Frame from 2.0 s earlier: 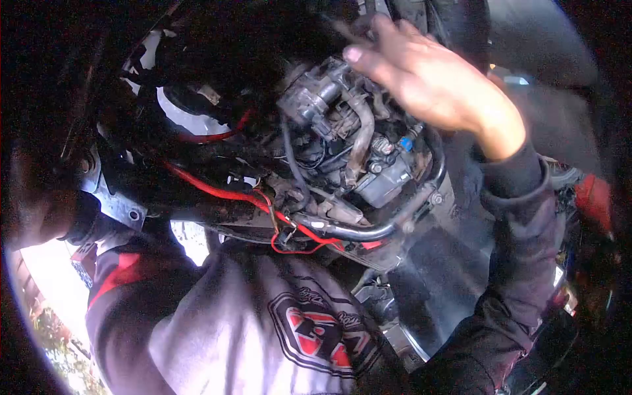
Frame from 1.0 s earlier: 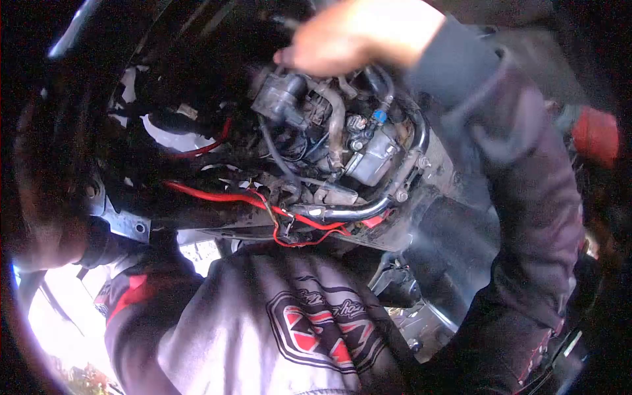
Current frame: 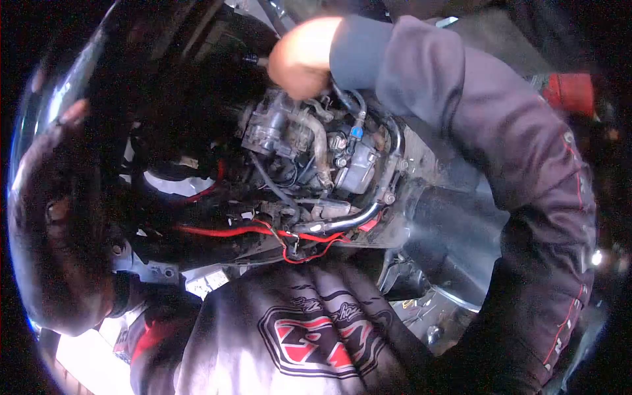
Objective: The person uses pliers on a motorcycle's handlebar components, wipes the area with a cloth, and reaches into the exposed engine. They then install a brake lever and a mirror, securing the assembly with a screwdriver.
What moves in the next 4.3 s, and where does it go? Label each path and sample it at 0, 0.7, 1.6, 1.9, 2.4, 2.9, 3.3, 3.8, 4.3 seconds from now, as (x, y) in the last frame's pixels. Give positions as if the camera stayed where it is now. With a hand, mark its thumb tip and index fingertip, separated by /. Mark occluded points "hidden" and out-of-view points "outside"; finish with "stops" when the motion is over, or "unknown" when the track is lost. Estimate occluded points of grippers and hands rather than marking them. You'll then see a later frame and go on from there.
pink and white rag: hidden hidden hidden hidden hidden hidden (395, 296) (356, 246) (399, 326)
right hand: (298, 94)/(313, 82) (300, 85)/(308, 76) (303, 93)/(307, 88) (300, 91)/(304, 84) (422, 92)/(414, 59) (449, 318)/(436, 291) (415, 333)/(413, 325) (356, 248)/(360, 243) (420, 329)/(425, 320)

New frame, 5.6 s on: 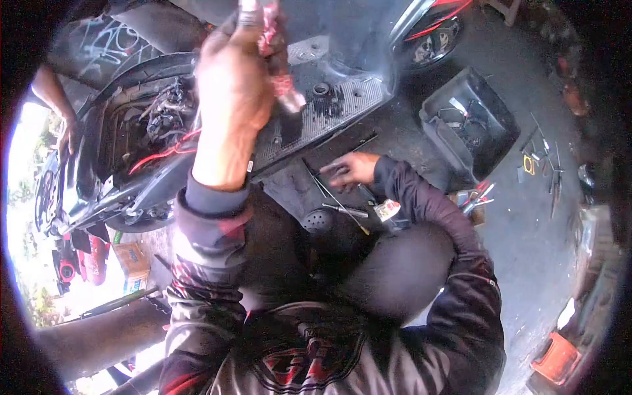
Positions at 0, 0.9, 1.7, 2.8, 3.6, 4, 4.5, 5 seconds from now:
pink and white rag: (279, 71) (400, 181) (393, 175) (393, 175) (426, 172) hidden hidden hidden
green-handled screwdriver: (367, 196) (367, 196) (367, 196) (367, 196) (367, 196) (367, 196) (367, 196) (459, 225)
small metal screw: (248, 10) (378, 78) hidden (368, 68) (367, 106) (360, 152) (383, 178) (413, 156)
metal pliers: hidden (415, 222) (413, 225) (433, 240) (433, 240) hidden hidden hidden
left hand: outside/(276, 11) (379, 81)/(374, 75) (358, 78)/(356, 75) (365, 72)/(367, 66) (359, 107)/(364, 99) (349, 155)/(354, 142) (376, 183)/(383, 170) (411, 156)/(415, 149)
right hand: (340, 177)/(338, 167) (413, 176)/(424, 164) (431, 213)/(431, 212) (400, 209)/(408, 202) (423, 194)/(432, 177) (411, 230)/(423, 215) (418, 231)/(430, 219) (453, 231)/(463, 226)

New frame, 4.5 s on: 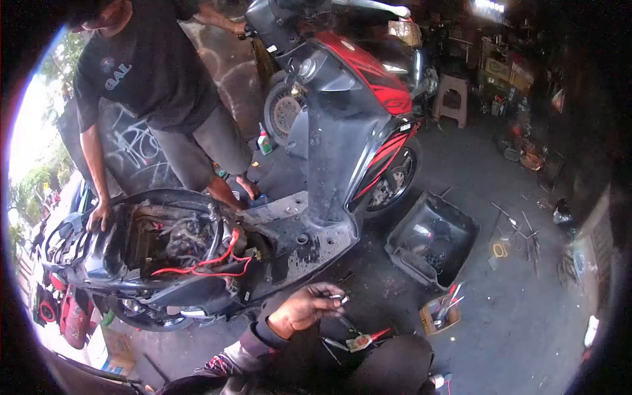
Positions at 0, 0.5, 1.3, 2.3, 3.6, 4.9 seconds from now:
green-handled screwdriver: (350, 327) (431, 326) hidden (523, 27) (416, 42) (388, 37)
small metal screw: (341, 298) (366, 281) hidden (490, 5) outside hidden
left hand: (335, 302)/(340, 294) (363, 282)/(368, 277) outside/(524, 47) outside/(474, 1) outside outside
right hand: (399, 344)/(409, 332) (424, 333)/(434, 327) unknown

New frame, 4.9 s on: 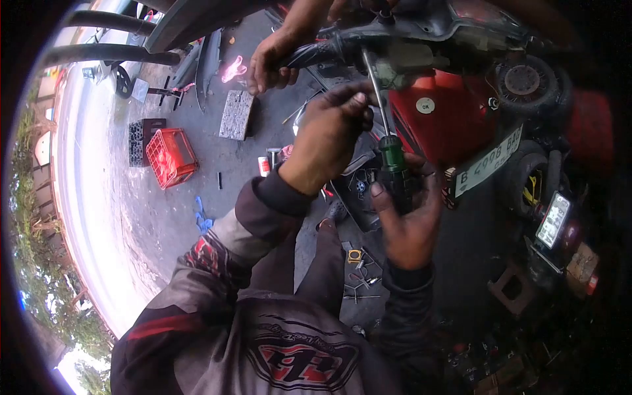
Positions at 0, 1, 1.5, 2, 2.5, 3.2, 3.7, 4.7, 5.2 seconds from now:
left hand: (362, 93)/(377, 88) (381, 113)/(387, 118) (368, 90)/(394, 94) (373, 94)/(395, 102) (385, 108)/(403, 120) (393, 93)/(406, 106) (387, 96)/(402, 116) (404, 168)/(421, 151) (405, 166)/(417, 151)
right hand: (374, 190)/(403, 155) (382, 186)/(416, 162) (364, 184)/(404, 164) (368, 186)/(411, 168) (412, 189)/(415, 177) (414, 188)/(421, 172) (399, 192)/(422, 173) (423, 198)/(413, 178) (389, 198)/(433, 177)

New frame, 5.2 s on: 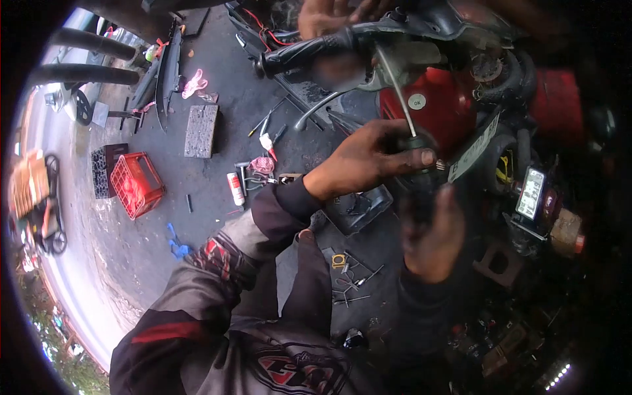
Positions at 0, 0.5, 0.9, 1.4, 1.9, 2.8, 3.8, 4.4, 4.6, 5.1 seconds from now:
green-handled screwdriver: (416, 140) (413, 139) (414, 140) (410, 140) (411, 138) (413, 138) (421, 132) (406, 144) (400, 129) (397, 136)
left hand: (431, 163)/(432, 147) (434, 156)/(429, 150) (429, 159)/(429, 146) (439, 155)/(434, 146) (442, 152)/(433, 145) (440, 150)/(435, 143) (443, 143)/(431, 140) (421, 137)/(417, 130) (376, 124)/(393, 118) (285, 115)/(297, 115)
right hand: (420, 197)/(452, 171) (456, 185)/(449, 157) (453, 189)/(424, 178) (442, 200)/(436, 176) (443, 193)/(435, 171) (434, 187)/(446, 162) (458, 191)/(436, 168) (406, 176)/(426, 144) (409, 169)/(424, 142) (412, 172)/(403, 144)

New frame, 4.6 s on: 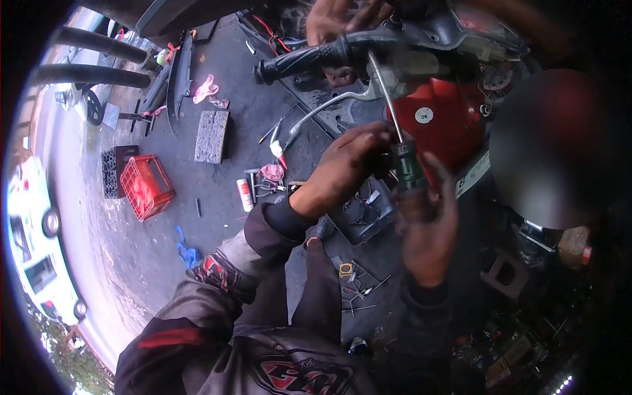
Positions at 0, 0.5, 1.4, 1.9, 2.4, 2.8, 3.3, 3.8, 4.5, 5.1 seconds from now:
green-handled screwdriver: (405, 147) (402, 154) (409, 156) (408, 156) (406, 155) (409, 154) (417, 155) (423, 152) (416, 153) (415, 155)
black handlebar throttle grip: (302, 61) (302, 61) (305, 65) (300, 65) (317, 64) (320, 65) (320, 66) (321, 61) stops
left hand: (381, 141)/(399, 135) (289, 132)/(302, 131) (288, 66)/(282, 67) (282, 80)/(269, 60) (309, 97)/(310, 87) (305, 85)/(300, 64) (306, 94)/(300, 72) (337, 92)/(310, 51) (359, 80)/(338, 47) (362, 73)/(341, 21)
right hand: (413, 189)/(429, 160) (416, 192)/(409, 161) (405, 184)/(419, 163) (402, 183)/(414, 166) (405, 186)/(413, 164) (393, 187)/(426, 164) (408, 186)/(431, 161) (414, 185)/(442, 160) (432, 183)/(429, 166) (426, 172)/(422, 162)

